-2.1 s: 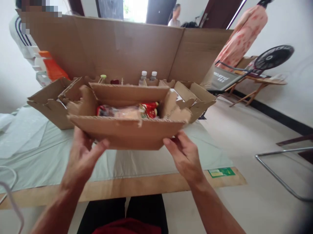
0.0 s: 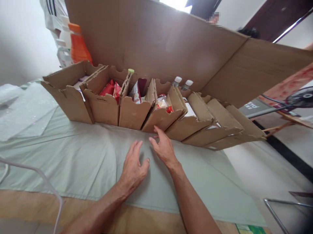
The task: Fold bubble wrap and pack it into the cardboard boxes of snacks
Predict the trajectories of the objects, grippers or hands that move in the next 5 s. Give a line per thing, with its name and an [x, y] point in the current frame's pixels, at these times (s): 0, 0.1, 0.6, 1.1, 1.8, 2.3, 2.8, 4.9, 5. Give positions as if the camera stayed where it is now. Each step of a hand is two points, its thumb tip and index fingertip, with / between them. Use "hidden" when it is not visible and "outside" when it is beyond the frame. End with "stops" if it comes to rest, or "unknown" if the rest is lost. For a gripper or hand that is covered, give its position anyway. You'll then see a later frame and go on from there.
cardboard box with white and maroon snack pouch: [137, 105] [137, 105] [136, 104] [153, 177] [173, 145] [183, 136] stops
long bubble wrap strip: [24, 114] [24, 114] [24, 114] [24, 114] [24, 114] [24, 114] [24, 114] [111, 192] [116, 183]
left hand: [146, 158]/[142, 141] [146, 159]/[143, 142] [132, 149]/[134, 142] [105, 164]/[97, 147] [147, 171]/[141, 149] [126, 204]/[137, 183] [93, 186]/[98, 176] [101, 170]/[103, 148] [114, 162]/[114, 142]
right hand: [151, 137]/[151, 127] [151, 137]/[152, 126] [136, 110]/[135, 105] [200, 233]/[186, 223] [192, 175]/[191, 168] unknown

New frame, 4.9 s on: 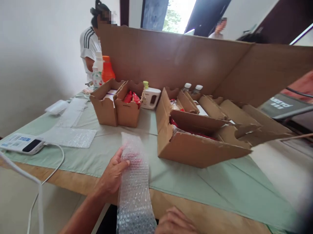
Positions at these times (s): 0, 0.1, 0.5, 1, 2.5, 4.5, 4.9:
cardboard box with white and maroon snack pouch: [201, 142] [201, 142] [201, 142] [201, 142] [201, 142] [189, 155] [188, 150]
long bubble wrap strip: [134, 185] [138, 179] [139, 165] [138, 161] [134, 162] [263, 127] [194, 134]
left hand: [132, 158]/[129, 145] [140, 153]/[137, 140] [125, 190]/[125, 163] [127, 177]/[130, 163] [129, 173]/[132, 166] [205, 157]/[202, 155] [201, 149]/[199, 148]

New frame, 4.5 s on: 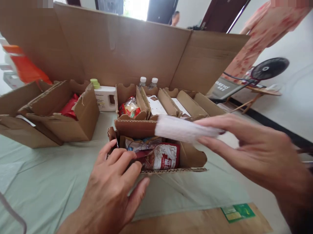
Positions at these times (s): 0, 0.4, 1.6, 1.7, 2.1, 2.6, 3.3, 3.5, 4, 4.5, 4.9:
cardboard box with white and maroon snack pouch: [156, 151] [153, 143] [150, 147] [151, 156] [173, 114] [170, 105] [85, 163] [83, 160] [85, 150] [92, 138] [102, 109]
long bubble wrap strip: [186, 130] [141, 139] [144, 140] [142, 151] [144, 102] [132, 87] [71, 163] [73, 161] [77, 150] [85, 137] [96, 105]
left hand: [145, 172]/[143, 168] [142, 161]/[142, 158] [131, 171]/[123, 142] [119, 192]/[119, 162] unknown
right hand: [201, 135]/[194, 127] [154, 133]/[153, 137] [168, 168]/[168, 151] [168, 187]/[171, 158] [198, 175]/[191, 149] [206, 182]/[203, 137] [115, 143]/[119, 120] [110, 139]/[112, 122] [116, 145]/[112, 134] [121, 146]/[116, 138] [123, 142]/[124, 137]

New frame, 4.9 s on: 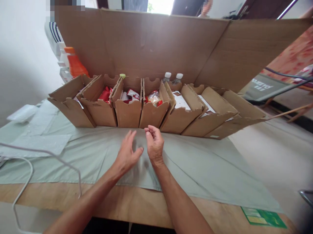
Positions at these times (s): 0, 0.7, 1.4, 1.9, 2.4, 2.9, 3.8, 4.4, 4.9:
cardboard box with red snack bags: [101, 102] [99, 99] [139, 172] [152, 132] [143, 129] stops
bubble wrap strip: [39, 144] [39, 144] [39, 144] [39, 144] [39, 144] [32, 142] [175, 210] [172, 212] [97, 170]
left hand: [139, 147]/[135, 132] [101, 176]/[104, 165] [97, 186]/[84, 168] [125, 149]/[117, 131] [109, 186]/[116, 173] [110, 180]/[114, 173] [177, 194]/[181, 185] [177, 196]/[169, 172] [93, 152]/[83, 138]
right hand: [148, 131]/[148, 126] [104, 106]/[100, 105] [202, 199]/[194, 162] [163, 151]/[166, 148] [124, 169]/[117, 166] [60, 143]/[54, 146] outside outside [114, 211]/[111, 198]

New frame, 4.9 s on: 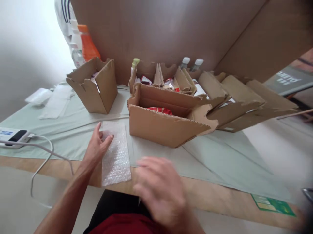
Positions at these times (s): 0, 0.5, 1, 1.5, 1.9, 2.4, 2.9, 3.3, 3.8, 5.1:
cardboard box with red snack bags: [166, 118] [172, 121] [183, 119] [183, 118] [180, 116] stops
bubble wrap strip: [115, 153] [116, 152] [116, 152] [116, 152] [116, 152] [110, 153] [110, 146] [112, 147] [114, 142] [239, 95]
right hand: [141, 187]/[139, 175] [184, 136]/[186, 135] [194, 149]/[195, 145] [185, 139]/[188, 133] [197, 142]/[200, 139] [126, 175]/[119, 175] [125, 164]/[119, 160] [121, 158]/[117, 158] [123, 151]/[118, 148] [242, 110]/[240, 98]

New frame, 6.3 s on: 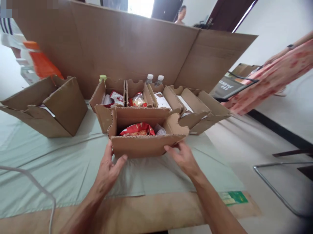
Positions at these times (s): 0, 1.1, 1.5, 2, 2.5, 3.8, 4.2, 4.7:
cardboard box with red snack bags: [144, 135] [48, 182] [30, 168] [48, 147] [74, 103] stops
cardboard box with white and purple packs: [49, 107] [49, 107] [49, 107] [49, 107] [49, 107] [40, 109] [52, 162] [100, 152]
bubble wrap strip: [160, 131] [99, 150] [69, 135] [69, 124] hidden hidden hidden hidden
left hand: [124, 153]/[114, 136] [42, 225]/[25, 202] [57, 228]/[17, 213] [78, 205]/[46, 188] [97, 144]/[88, 133] [42, 190]/[26, 178] [2, 206]/outside [65, 177]/[62, 167]
right hand: [165, 145]/[167, 139] [104, 170]/[106, 153] [85, 140]/[93, 122] [93, 132]/[92, 127] [105, 132]/[100, 136] [22, 123]/[21, 126] [94, 153]/[87, 154] [120, 172]/[126, 152]

